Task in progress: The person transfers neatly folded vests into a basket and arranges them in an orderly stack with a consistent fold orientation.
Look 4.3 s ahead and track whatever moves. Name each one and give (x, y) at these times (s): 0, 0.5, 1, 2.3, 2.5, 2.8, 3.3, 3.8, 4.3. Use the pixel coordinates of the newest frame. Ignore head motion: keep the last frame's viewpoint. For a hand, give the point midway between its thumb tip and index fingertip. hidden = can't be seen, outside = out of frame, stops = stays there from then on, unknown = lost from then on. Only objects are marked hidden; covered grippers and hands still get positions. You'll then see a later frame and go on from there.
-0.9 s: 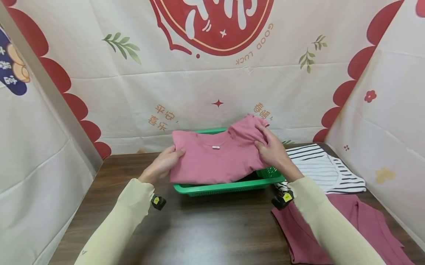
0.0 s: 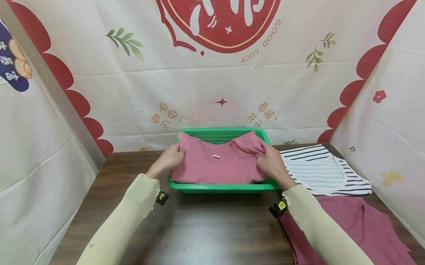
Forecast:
left hand: (192, 151) (191, 152) (191, 153) (197, 160) (197, 158) (199, 160) (207, 165) (224, 179) (238, 192)
right hand: (265, 145) (261, 148) (256, 148) (254, 155) (254, 154) (255, 147) (258, 147) (282, 151) (302, 158)

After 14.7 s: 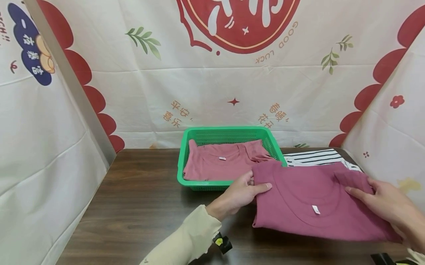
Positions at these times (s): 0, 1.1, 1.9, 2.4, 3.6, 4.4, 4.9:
dark mauve folded vest: (315, 199) (277, 180) (255, 172) (249, 170) (241, 163) (238, 159) (235, 156)
left hand: (278, 180) (243, 166) (225, 159) (221, 156) (214, 150) (211, 147) (210, 145)
right hand: (360, 186) (321, 170) (298, 161) (290, 160) (281, 154) (277, 150) (274, 146)

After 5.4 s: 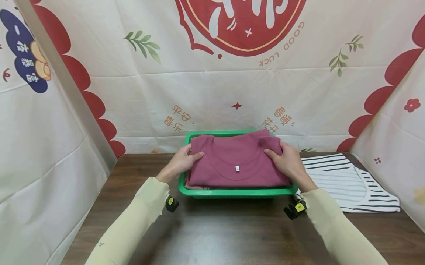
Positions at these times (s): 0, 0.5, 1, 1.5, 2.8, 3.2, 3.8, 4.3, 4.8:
dark mauve folded vest: (236, 161) (236, 161) (235, 163) (234, 164) (233, 167) stops
left hand: (210, 150) (209, 151) (210, 153) (209, 152) (209, 157) stops
right hand: (276, 151) (274, 151) (272, 154) (273, 154) (270, 156) (272, 157) (267, 156) (269, 163) (268, 162)

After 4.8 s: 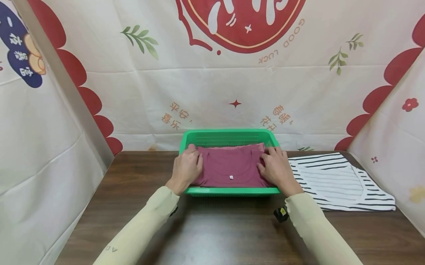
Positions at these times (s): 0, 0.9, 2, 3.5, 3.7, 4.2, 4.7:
left hand: (206, 157) (223, 158) (272, 207) (296, 212) (298, 211) (300, 210) (298, 203)
right hand: (266, 160) (270, 158) (312, 167) (352, 181) (356, 182) (366, 183) (377, 186)

